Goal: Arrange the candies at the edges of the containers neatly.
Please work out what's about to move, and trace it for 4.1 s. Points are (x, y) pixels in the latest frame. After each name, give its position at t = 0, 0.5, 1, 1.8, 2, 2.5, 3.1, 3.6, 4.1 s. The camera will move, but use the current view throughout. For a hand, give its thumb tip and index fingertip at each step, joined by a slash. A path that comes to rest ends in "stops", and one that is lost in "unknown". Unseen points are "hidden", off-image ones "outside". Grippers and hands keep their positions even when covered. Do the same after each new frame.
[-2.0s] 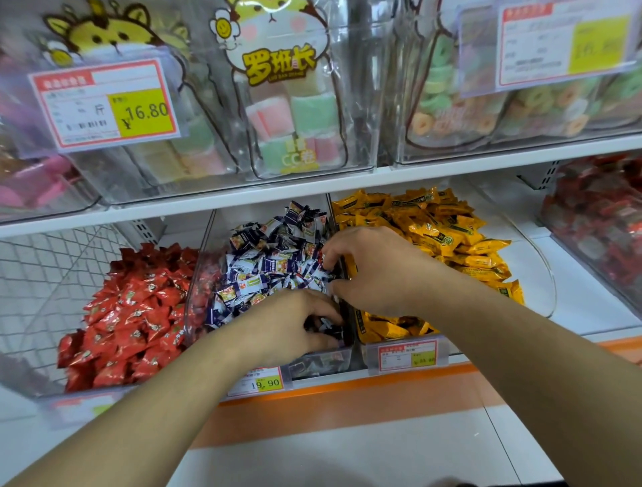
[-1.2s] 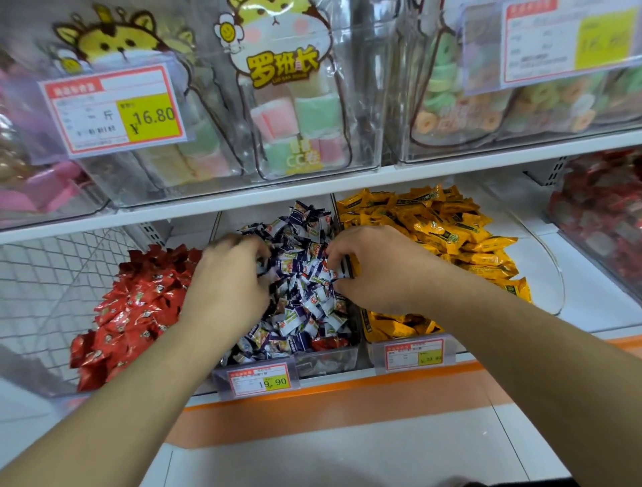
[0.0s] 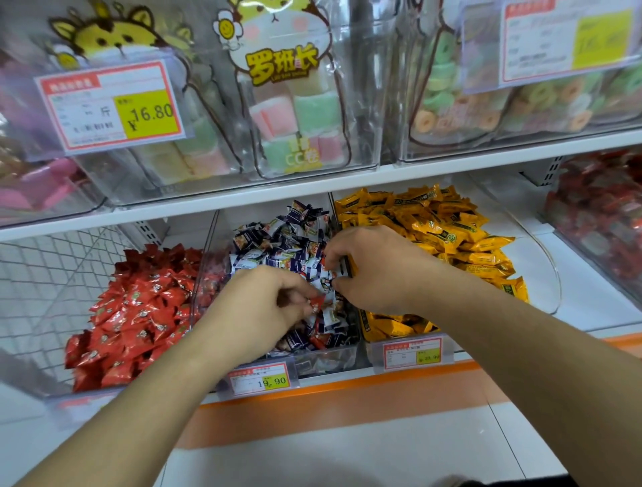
left hand: (310, 305)/(317, 298) (185, 291)/(183, 267) (314, 340)/(329, 333) (320, 340)/(326, 341) (330, 326)/(331, 326) (167, 283)/(170, 267) (303, 323)/(330, 317) (312, 335)/(323, 319) (312, 320)/(317, 311)

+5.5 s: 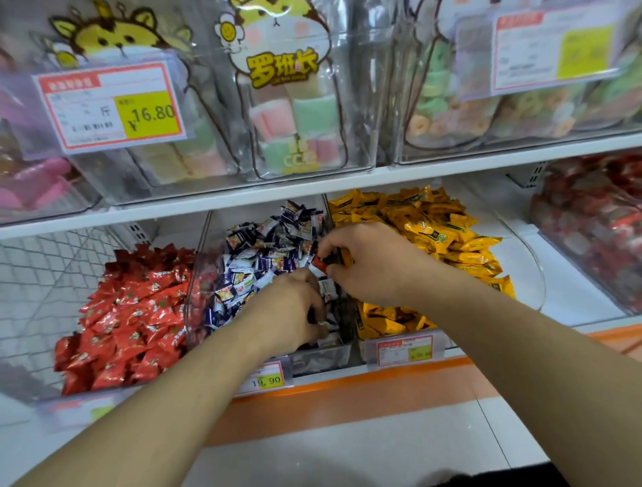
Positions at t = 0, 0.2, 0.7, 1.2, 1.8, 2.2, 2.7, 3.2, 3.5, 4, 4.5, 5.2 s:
red wrapped candy: hidden hidden hidden hidden (305, 267) (305, 267) (305, 267) (305, 267) (305, 267) (312, 268) (277, 243) hidden
left hand: (328, 333)/(321, 323) (308, 327)/(301, 317) (308, 278)/(311, 266) (309, 269)/(320, 270) (150, 276)/(150, 260) (285, 271)/(290, 240) (311, 265)/(314, 244) (276, 259)/(284, 249) (273, 260)/(271, 246) (295, 269)/(316, 253) (275, 251)/(280, 233) (259, 265)/(269, 244)
right hand: (328, 264)/(316, 253) (327, 263)/(315, 254) (326, 263)/(318, 237) (329, 261)/(317, 237) (330, 263)/(315, 233) (325, 264)/(316, 226) (329, 262)/(320, 231) (327, 263)/(319, 225) (326, 263)/(320, 221) (328, 263)/(321, 224) (325, 263)/(320, 224) (324, 265)/(312, 231)

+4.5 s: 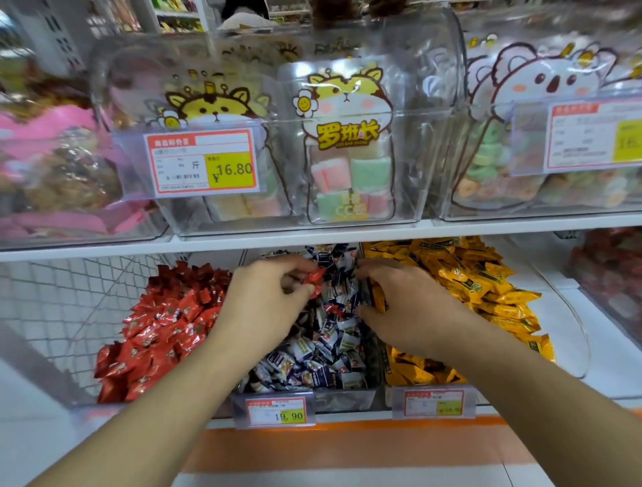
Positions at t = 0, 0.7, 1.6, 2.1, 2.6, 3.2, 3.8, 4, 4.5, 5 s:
red wrapped candy: hidden (333, 313) (333, 313) (336, 316) (206, 287) hidden hidden hidden hidden hidden
left hand: (310, 285)/(316, 268) (295, 299)/(305, 278) (325, 334)/(337, 330) (336, 308)/(337, 309) (204, 286)/(197, 284) (336, 319)/(341, 302) (330, 313)/(330, 317) (338, 306)/(342, 309) (328, 309)/(337, 301) (330, 294)/(334, 289)

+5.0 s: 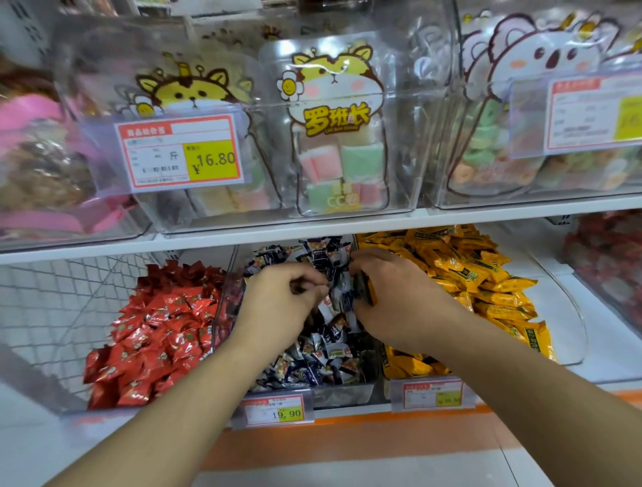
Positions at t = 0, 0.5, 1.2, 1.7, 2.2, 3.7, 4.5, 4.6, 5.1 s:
red wrapped candy: (325, 298) (220, 293) hidden hidden hidden hidden hidden hidden hidden
left hand: (325, 288)/(328, 284) (219, 295)/(220, 287) (339, 326)/(336, 319) (312, 331)/(317, 330) (322, 324)/(321, 325) (322, 303)/(333, 301) (311, 307)/(320, 295) (329, 314)/(340, 304) (329, 313)/(332, 314)
right hand: (357, 298)/(348, 261) (350, 306)/(343, 274) (357, 298)/(348, 259) (356, 299)/(349, 260) (357, 298)/(351, 262) (356, 296)/(350, 261) stops

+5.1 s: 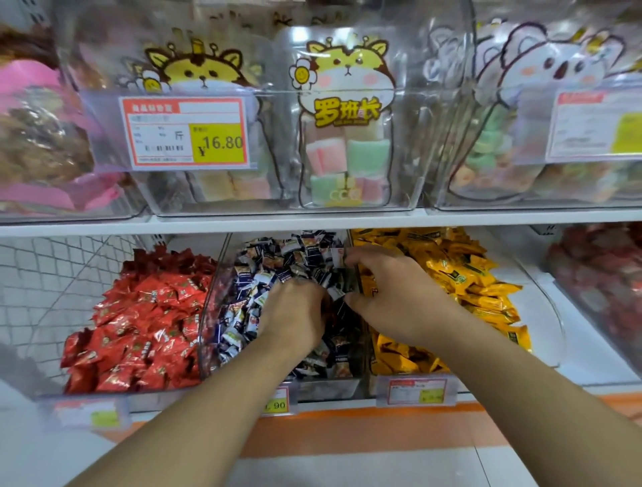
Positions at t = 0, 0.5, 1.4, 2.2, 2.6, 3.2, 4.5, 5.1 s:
red wrapped candy: hidden hidden hidden hidden hidden (341, 321) hidden (204, 283)
left hand: (319, 308)/(322, 309) (301, 294)/(304, 293) (300, 319)/(307, 293) (307, 328)/(308, 334) (320, 325)/(322, 307) (328, 340)/(327, 344) (321, 322)/(332, 317) (213, 276)/(212, 264)
right hand: (345, 290)/(344, 253) (345, 293)/(344, 255) (354, 334)/(343, 273) (354, 334)/(344, 272) (355, 333)/(346, 270) (352, 334)/(342, 268) (353, 332)/(340, 269) (350, 333)/(338, 274)

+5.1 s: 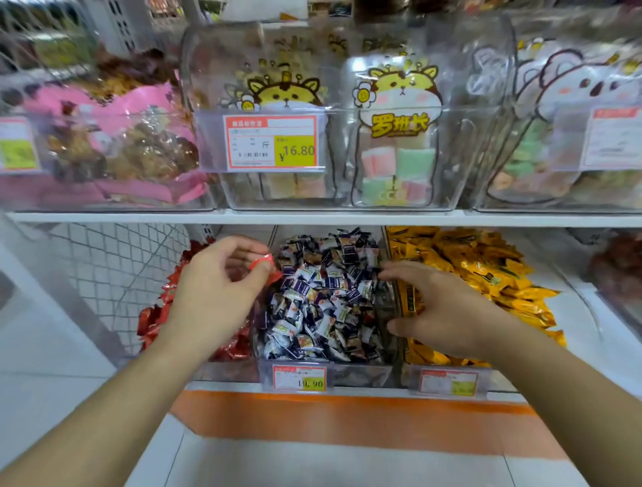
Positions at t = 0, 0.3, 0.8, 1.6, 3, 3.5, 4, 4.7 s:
red wrapped candy: (266, 267) (207, 269) hidden hidden hidden hidden hidden hidden
left hand: (268, 264)/(268, 253) (219, 268)/(223, 251) (324, 287)/(336, 270) (316, 272)/(323, 257) (366, 297)/(379, 287) (345, 319)/(370, 302) (348, 311)/(369, 307) (343, 288)/(354, 291)

